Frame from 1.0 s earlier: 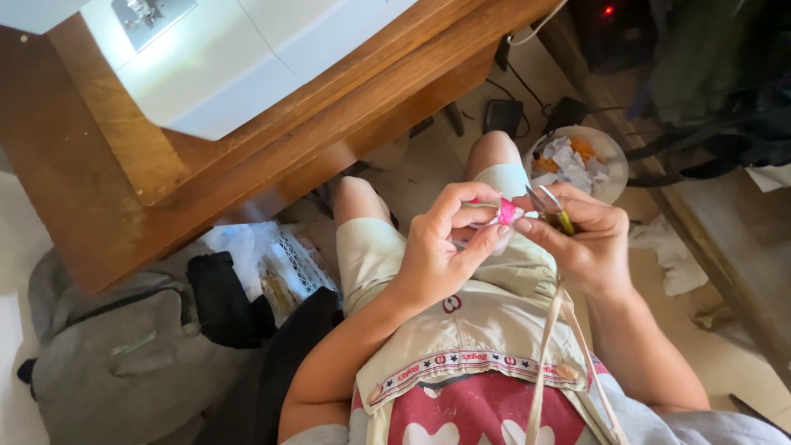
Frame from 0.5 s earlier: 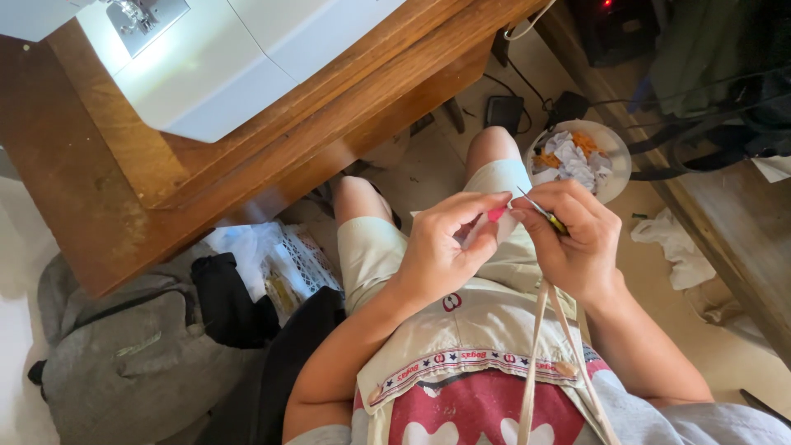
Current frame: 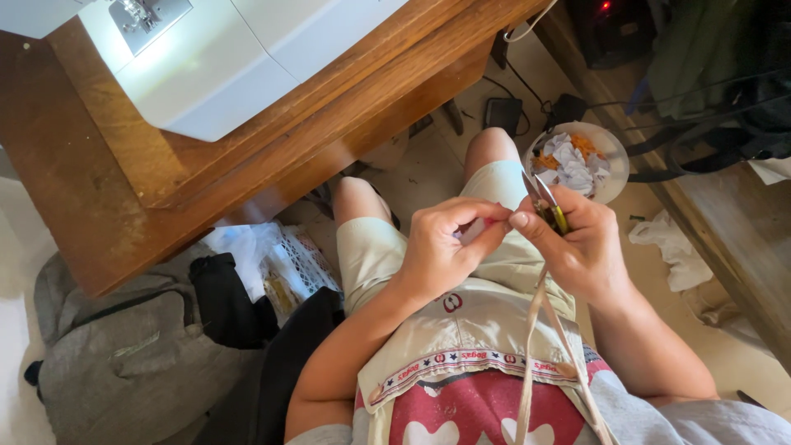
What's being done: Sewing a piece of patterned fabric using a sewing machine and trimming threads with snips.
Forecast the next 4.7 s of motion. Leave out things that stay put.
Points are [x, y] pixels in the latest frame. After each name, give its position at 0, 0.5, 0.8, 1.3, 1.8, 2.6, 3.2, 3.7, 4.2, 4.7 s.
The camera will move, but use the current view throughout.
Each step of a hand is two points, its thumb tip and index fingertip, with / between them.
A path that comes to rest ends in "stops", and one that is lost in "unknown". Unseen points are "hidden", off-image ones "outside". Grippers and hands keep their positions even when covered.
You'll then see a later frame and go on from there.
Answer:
white fabric piece with pink ribbon trim: [476, 229] [503, 230] [508, 230] [516, 234] [517, 236] [501, 233] [504, 198] [446, 215] [430, 224] [345, 205]
yellow-handled thread snips: [549, 206] [531, 236] [533, 239] [539, 244] [537, 240] [570, 229] [566, 213] [528, 221] hidden hidden
left hand: [502, 219]/[510, 214] [502, 215]/[505, 211] [517, 218]/[521, 214] [523, 218]/[527, 220] [519, 217]/[523, 221] [466, 198]/[472, 196] [493, 227]/[488, 200] [455, 203]/[456, 185] [424, 204]/[433, 202] [339, 191]/[349, 186]
right hand: [514, 214]/[520, 221] [525, 248]/[537, 227] [530, 248]/[538, 234] [538, 252]/[540, 240] [537, 251]/[541, 241] [513, 241]/[537, 242] [493, 222]/[523, 221] [498, 233]/[509, 199] [456, 189]/[453, 194] [433, 194]/[426, 246]

